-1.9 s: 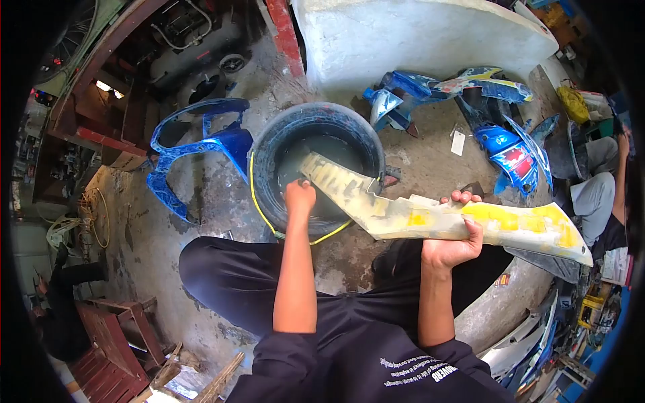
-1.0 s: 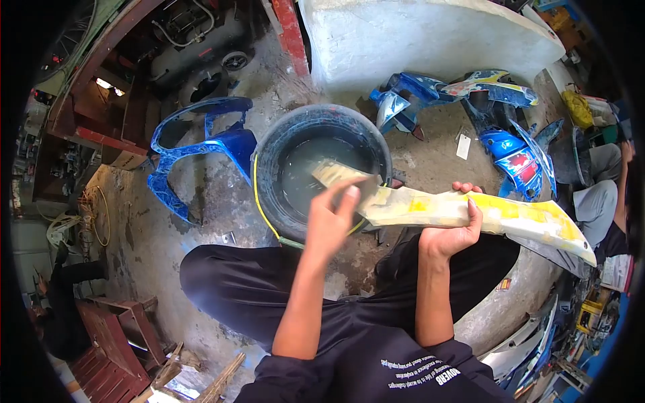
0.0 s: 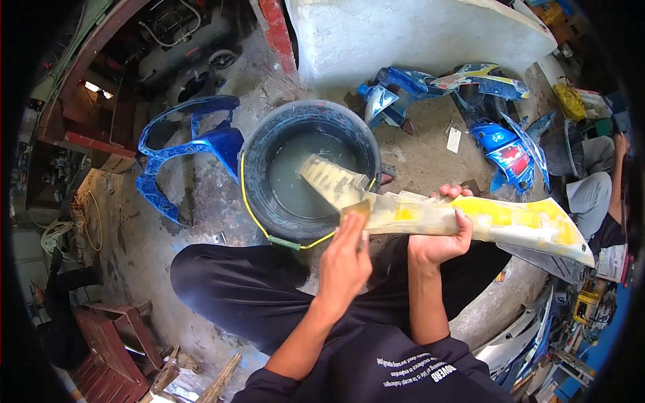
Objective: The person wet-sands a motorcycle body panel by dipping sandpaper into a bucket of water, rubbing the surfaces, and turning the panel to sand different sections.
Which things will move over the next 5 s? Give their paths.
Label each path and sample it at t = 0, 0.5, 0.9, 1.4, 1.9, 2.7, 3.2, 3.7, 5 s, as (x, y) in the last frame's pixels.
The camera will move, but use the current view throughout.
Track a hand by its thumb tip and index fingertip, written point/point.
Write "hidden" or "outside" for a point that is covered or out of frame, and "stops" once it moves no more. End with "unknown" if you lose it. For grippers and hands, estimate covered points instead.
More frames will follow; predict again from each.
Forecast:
cream and yellow motorcycle body panel: (395, 214) (399, 220) (393, 219) (398, 221) (397, 222) (396, 227) (393, 230) stops
folded piece of sandpaper: (356, 213) (382, 223) (347, 213) (373, 224) (369, 228) (373, 235) (365, 236) (370, 239) (358, 220)
left hand: (366, 236)/(360, 214) (378, 247)/(378, 226) (351, 239)/(355, 219) (361, 268)/(382, 229) (360, 268)/(377, 230) (371, 273)/(382, 239) (364, 274)/(375, 240) (369, 277)/(380, 243) (349, 245)/(359, 219)
right hand: (460, 212)/(464, 191) (460, 223)/(466, 195) (459, 219)/(464, 195) (463, 220)/(467, 194) (462, 222)/(467, 195) (461, 234)/(468, 204) (462, 236)/(467, 205) stops

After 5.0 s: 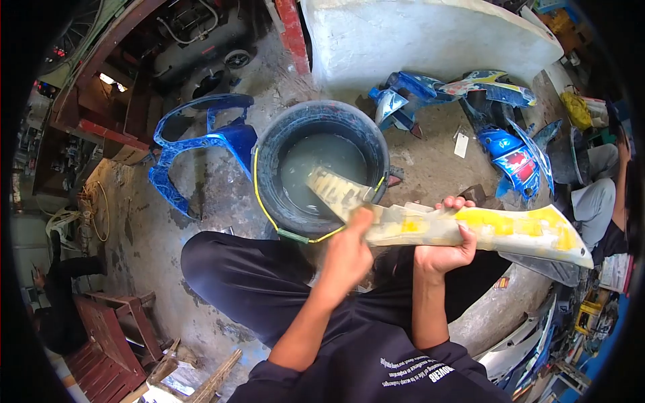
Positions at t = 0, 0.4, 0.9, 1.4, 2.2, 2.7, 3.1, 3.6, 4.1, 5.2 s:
folded piece of sandpaper: (367, 214) (374, 223) (354, 197) (366, 200) (357, 210) (355, 209) (352, 208) (350, 210) (360, 212) (358, 208)
left hand: (357, 238)/(367, 213) (368, 249)/(381, 223) (354, 220)/(360, 195) (355, 229)/(366, 199) (363, 247)/(365, 207) (358, 241)/(367, 207) (352, 239)/(363, 205) (353, 240)/(363, 206) (361, 241)/(371, 208) (362, 239)/(364, 203)
right hand: (463, 225)/(467, 199) (470, 226)/(473, 199) (472, 235)/(474, 202) (464, 251)/(468, 209) (460, 244)/(467, 208) (452, 245)/(460, 206) unknown

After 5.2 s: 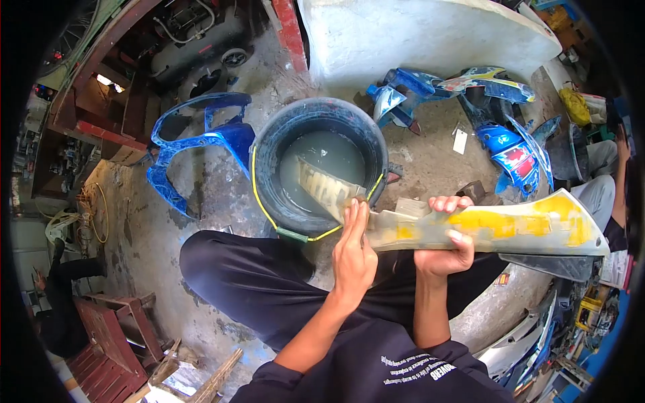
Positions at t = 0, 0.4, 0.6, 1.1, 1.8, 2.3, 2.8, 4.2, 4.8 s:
cream and yellow motorcycle body panel: (395, 231) (398, 230) (397, 230) (397, 229) (399, 229) (399, 228) (408, 227) (419, 223) (424, 223)
folded piece of sandpaper: (357, 205) (365, 211) (365, 214) (368, 215) (377, 217) (360, 212) (379, 218) (351, 205) (356, 204)
left hand: (361, 236)/(363, 200) (368, 245)/(372, 209) (371, 247)/(375, 210) (372, 245)/(376, 211) (382, 253)/(386, 215) (364, 241)/(364, 204) (377, 249)/(388, 215) (349, 226)/(357, 199) (350, 231)/(363, 201)
right hand: (456, 236)/(463, 200) (459, 236)/(465, 201) (458, 237)/(463, 200) (459, 235)/(463, 199) (459, 232)/(465, 198) (462, 231)/(466, 199) (474, 229)/(476, 199) (489, 224)/(490, 197) (496, 229)/(498, 198)

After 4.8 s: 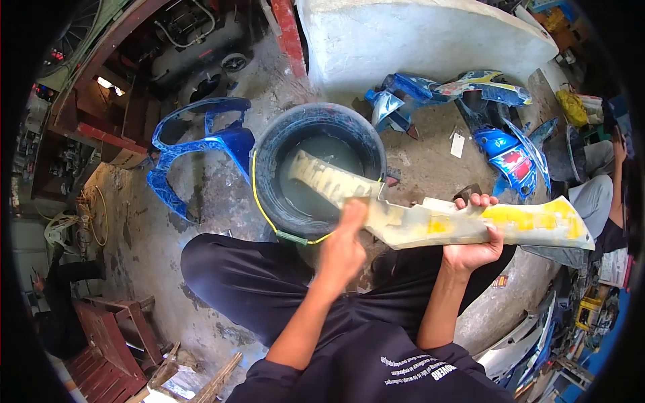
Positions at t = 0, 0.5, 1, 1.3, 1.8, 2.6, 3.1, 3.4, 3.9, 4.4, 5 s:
cream and yellow motorcycle body panel: (421, 226) (427, 231) (429, 233) (429, 235) (428, 241) (424, 239) (428, 236) (433, 232) (434, 225) (439, 224) (440, 224)
folded piece of sandpaper: (355, 208) (380, 222) (338, 195) (347, 193) (371, 197) (348, 191) (356, 199) (368, 213) (334, 196) (371, 203) (365, 202)
left hand: (349, 235)/(361, 205) (368, 257)/(390, 226) (337, 221)/(346, 190) (348, 220)/(355, 186) (371, 228)/(380, 195) (351, 222)/(354, 188) (356, 234)/(361, 199) (359, 252)/(370, 215) (346, 239)/(342, 196) (372, 252)/(375, 207) (369, 245)/(370, 203)
right hand: (493, 230)/(494, 199) (502, 233)/(501, 202) (507, 237)/(507, 202) (505, 238)/(506, 204) (503, 243)/(506, 206) (504, 242)/(508, 204) (509, 239)/(513, 203) (511, 236)/(514, 203) (513, 233)/(513, 205) (513, 227)/(510, 210) (515, 229)/(513, 215)

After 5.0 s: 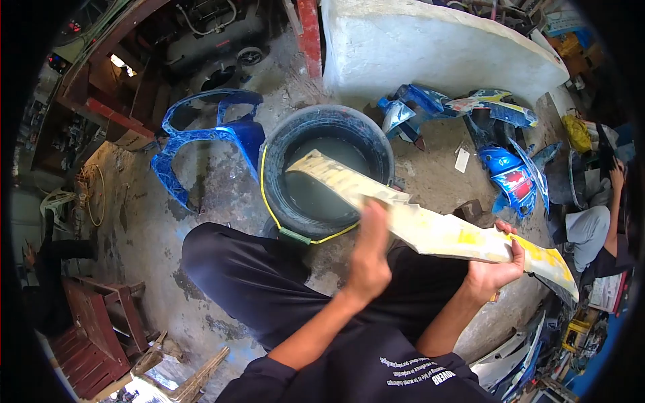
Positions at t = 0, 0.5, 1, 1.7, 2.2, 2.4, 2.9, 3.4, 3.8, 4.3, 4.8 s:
cream and yellow motorcycle body panel: (443, 234) (447, 234) (463, 233) (466, 236) (468, 237) (467, 239) (465, 240) (466, 237) (466, 237) (464, 237) (458, 234)
folded piece of sandpaper: (375, 207) (392, 216) (351, 189) (334, 176) (398, 211) (338, 179) (342, 187) (377, 197) (408, 220) (336, 177) (394, 208)
left hand: (374, 248)/(381, 207) (384, 256)/(397, 221) (358, 229)/(358, 188) (347, 216)/(342, 173) (384, 256)/(407, 216) (348, 217)/(347, 178) (361, 241)/(375, 203) (370, 243)/(386, 203) (390, 266)/(415, 233) (339, 219)/(346, 178) (377, 250)/(403, 215)
right hand: (515, 244)/(514, 231) (516, 242)/(515, 229) (533, 234)/(528, 230) (533, 246)/(529, 238) (534, 245)/(530, 236) (534, 246)/(530, 236) (532, 245)/(528, 235) (532, 246)/(529, 236) (532, 245)/(529, 234) stops

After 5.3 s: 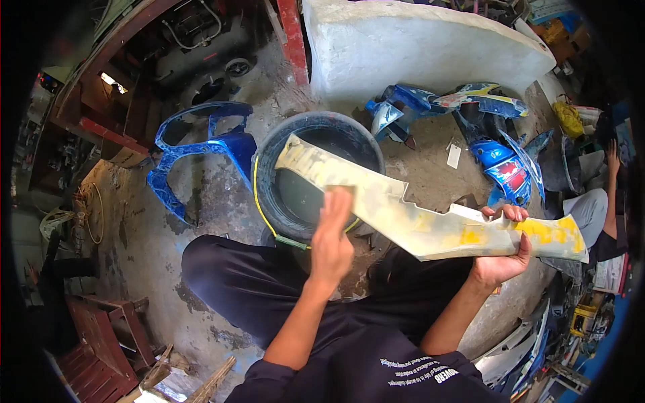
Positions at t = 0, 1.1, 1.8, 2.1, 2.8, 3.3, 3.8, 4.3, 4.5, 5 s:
cream and yellow motorcycle body panel: (441, 233) (370, 221) (298, 206) (301, 207) (215, 200) (194, 220) (209, 217) (228, 215) (241, 212) (259, 211)
folded piece of sandpaper: (340, 194) (340, 179) (272, 153) (259, 145) (408, 171) (357, 173) (321, 182) (326, 172) (300, 181) (297, 194)
left hand: (338, 232)/(349, 190) (281, 259)/(297, 194) (215, 193)/(220, 156) (205, 197)/(220, 160) (112, 225)/(141, 164) (106, 253)/(106, 189) (125, 237)/(124, 188) (151, 224)/(159, 180) (166, 221)/(174, 176) (204, 233)/(180, 180)
right hand: (525, 241)/(526, 216) (448, 185)/(441, 156) (359, 175)/(363, 146) (244, 160)/(254, 152) (430, 164)/(417, 154) (358, 171)/(357, 170) (326, 184)/(326, 174) (321, 169)/(325, 168) (306, 192)/(301, 176) (292, 218)/(284, 198)

